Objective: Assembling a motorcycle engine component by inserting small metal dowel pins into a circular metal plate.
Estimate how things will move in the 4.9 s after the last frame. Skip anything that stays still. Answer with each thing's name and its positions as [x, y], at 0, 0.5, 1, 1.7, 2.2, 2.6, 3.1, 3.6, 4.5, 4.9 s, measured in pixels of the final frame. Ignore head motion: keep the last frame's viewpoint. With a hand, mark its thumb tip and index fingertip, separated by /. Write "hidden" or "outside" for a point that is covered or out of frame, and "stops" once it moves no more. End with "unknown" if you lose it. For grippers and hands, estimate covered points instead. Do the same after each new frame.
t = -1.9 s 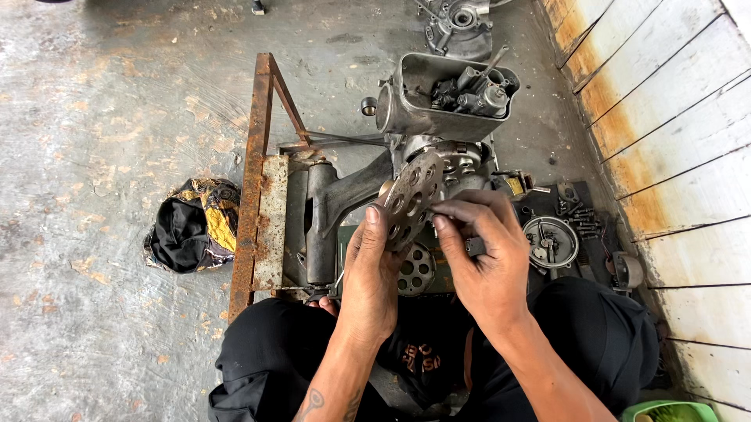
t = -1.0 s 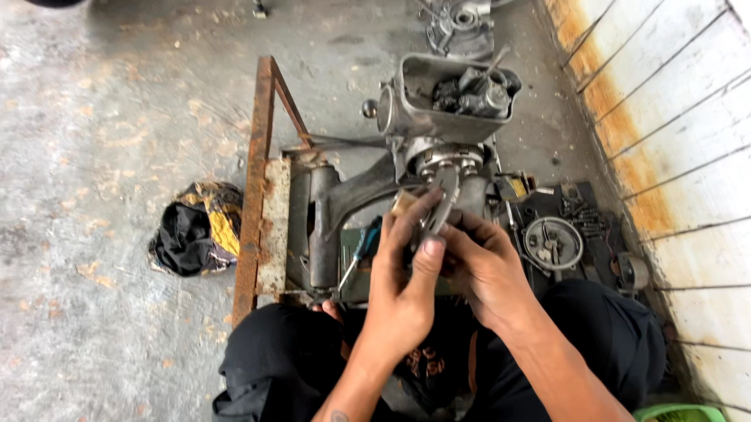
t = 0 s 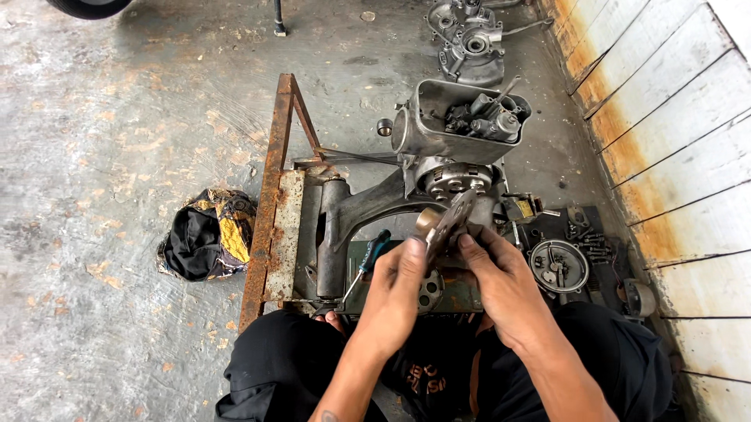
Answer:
round perforated metal plate with brass hub: [447, 229] [443, 216] [407, 217] [434, 227] [440, 233] [429, 222] [436, 231] [446, 220] [422, 225] [395, 219]
small metal dowel pin: hidden hidden [459, 235] [435, 237] hidden hidden hidden hidden hidden [445, 244]
left hand: [417, 239]/[456, 254] [434, 256]/[452, 221] [350, 220]/[400, 200] [390, 230]/[430, 221] [429, 250]/[448, 210] [379, 236]/[419, 208] [384, 242]/[443, 224] [399, 254]/[451, 198] [408, 241]/[421, 209] [337, 224]/[378, 197]
right hand: [462, 236]/[444, 230] [461, 249]/[443, 242] [469, 236]/[458, 235] [448, 240]/[440, 232] [438, 248]/[436, 248] [492, 225]/[480, 228] [459, 249]/[444, 246] [454, 247]/[439, 245] [441, 260]/[425, 267] [454, 248]/[448, 245]

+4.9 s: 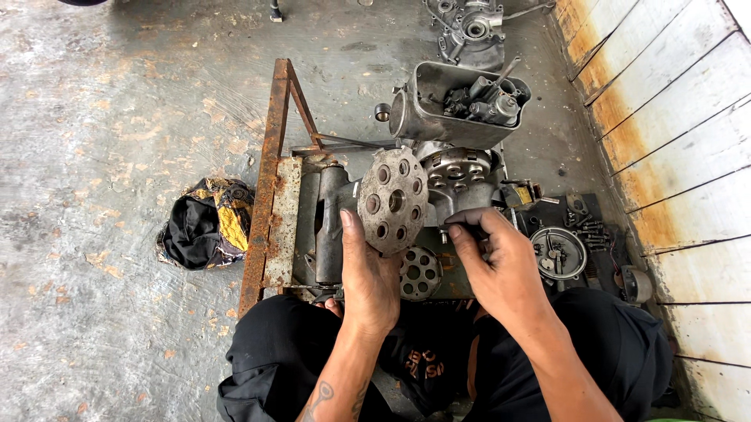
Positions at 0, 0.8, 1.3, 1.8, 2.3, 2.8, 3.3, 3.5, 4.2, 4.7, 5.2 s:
round perforated metal plate with brass hub: [395, 202] [398, 203] [399, 202] [399, 205] [405, 205] [411, 207] [423, 215] [427, 215] [429, 205] [411, 218] [421, 213]
left hand: [338, 206]/[379, 180] [363, 209]/[402, 184] [373, 209]/[399, 195] [371, 207]/[401, 186] [375, 207]/[404, 191] [386, 198]/[397, 192] [398, 205]/[417, 196] [406, 201]/[427, 191] [427, 221]/[448, 185] [418, 217]/[421, 208] [424, 208]/[438, 229]
right hand: [455, 230]/[449, 227] [461, 228]/[457, 220] [466, 224]/[461, 214] [465, 223]/[461, 213] [459, 225]/[455, 217] [460, 224]/[457, 214] [449, 223]/[446, 213] [435, 227]/[432, 217] [497, 213]/[489, 213] [465, 238]/[456, 235] [471, 227]/[458, 221]

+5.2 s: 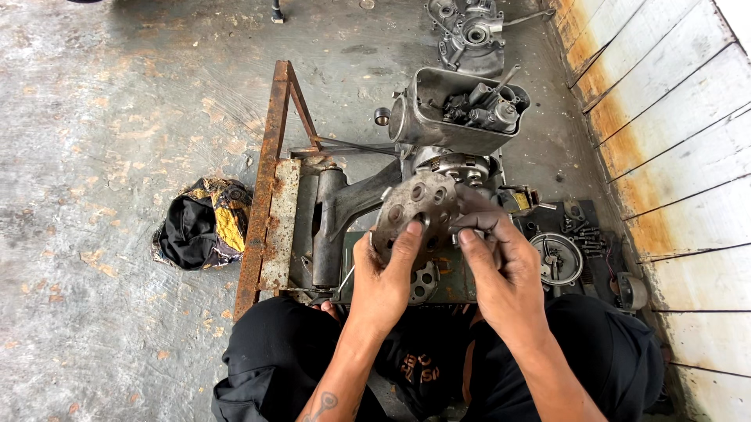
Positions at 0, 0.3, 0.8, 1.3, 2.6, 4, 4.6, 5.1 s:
round perforated metal plate with brass hub: [418, 218] [405, 218] [415, 224] [420, 225] [398, 198] [415, 214] [404, 210] [406, 215]
small metal dowel pin: [455, 234] [448, 227] [432, 229] hidden [426, 241] [423, 250] [466, 232] [462, 230]
left hand: [421, 213]/[435, 234] [398, 204]/[418, 226] [382, 214]/[424, 216] [386, 220]/[404, 265] [367, 213]/[404, 210] [388, 205]/[431, 219] [419, 233]/[412, 218] [386, 213]/[395, 220]
right hand: [468, 232]/[454, 226] [458, 232]/[453, 222] [441, 230]/[437, 221] [420, 240]/[417, 238] [435, 244]/[426, 237] [431, 248]/[426, 244] [482, 230]/[473, 226] [479, 229]/[471, 227]

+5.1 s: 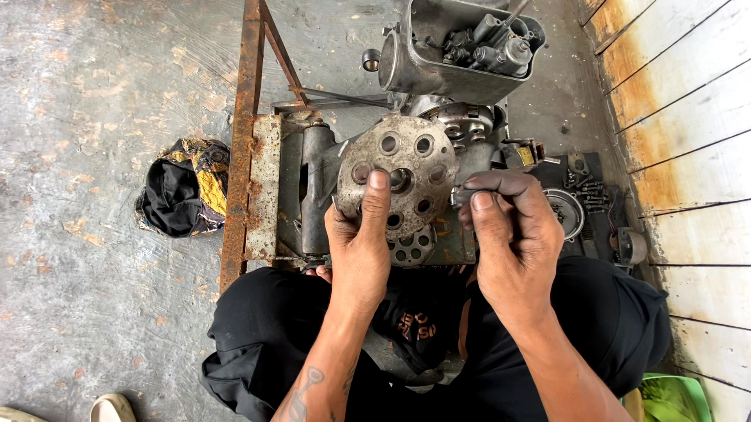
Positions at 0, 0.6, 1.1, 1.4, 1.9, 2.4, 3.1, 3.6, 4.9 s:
round perforated metal plate with brass hub: [398, 179] [378, 177] [391, 179] [384, 178] [394, 172] [417, 182] [403, 183] [405, 190] [421, 193]
small metal dowel pin: [462, 195] [438, 192] [446, 189] [422, 201] [422, 201] [414, 199] [476, 191] [467, 200] [456, 188]
left hand: [375, 178]/[386, 185] [380, 182]/[387, 167] [402, 198]/[399, 206] [394, 169]/[394, 180] [416, 193]/[408, 182] [412, 218]/[434, 212] [414, 196]/[396, 184] [419, 193]/[408, 190] [424, 200]/[432, 221]
right hand: [483, 194]/[473, 191] [451, 202]/[443, 189] [459, 190]/[451, 181] [439, 199]/[427, 190] [441, 207]/[432, 195] [431, 201]/[419, 191] [492, 194]/[479, 189] [485, 199]/[472, 198] [468, 196]/[476, 182]

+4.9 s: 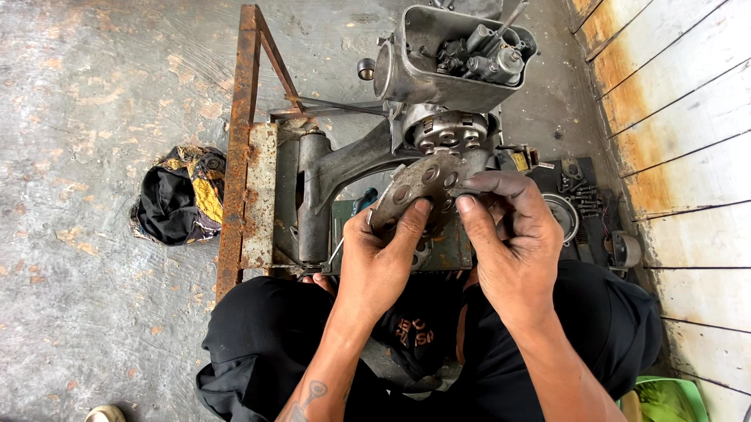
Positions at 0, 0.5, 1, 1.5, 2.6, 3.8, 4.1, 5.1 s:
round perforated metal plate with brass hub: [419, 197] [423, 203] [426, 209] [433, 206] [435, 207] [439, 204] [448, 199] [433, 201]
left hand: [422, 204]/[430, 224] [431, 208]/[429, 237] [435, 214]/[427, 247] [444, 209]/[435, 245] [438, 218]/[441, 243] [434, 224]/[444, 190] [429, 228]/[447, 178] [430, 211]/[438, 238]
right hand: [466, 199]/[473, 186] [453, 197]/[462, 189] [452, 195]/[458, 193] [460, 195]/[463, 196] [459, 192]/[466, 187] [456, 188]/[455, 188] [465, 187]/[459, 196] [448, 195]/[457, 190]

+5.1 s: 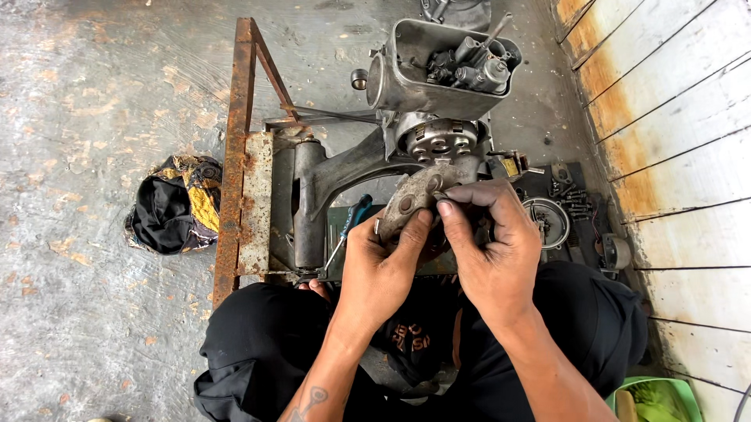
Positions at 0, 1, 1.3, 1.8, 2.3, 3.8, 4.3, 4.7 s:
round perforated metal plate with brass hub: [426, 205] [432, 202] [429, 202] [429, 205] [427, 208] [423, 236] [422, 227] [422, 227]
left hand: [423, 214]/[431, 240] [424, 205]/[434, 212] [429, 209]/[440, 224] [434, 215]/[439, 225] [433, 214]/[430, 231] [413, 232]/[417, 259] [420, 229]/[408, 252] [420, 233]/[405, 254]
right hand: [440, 198]/[448, 194] [477, 183]/[470, 184] [455, 198]/[464, 194] [456, 194]/[467, 195] [450, 193]/[457, 196] [442, 209]/[430, 208] [444, 208]/[442, 200] [442, 207]/[440, 205]

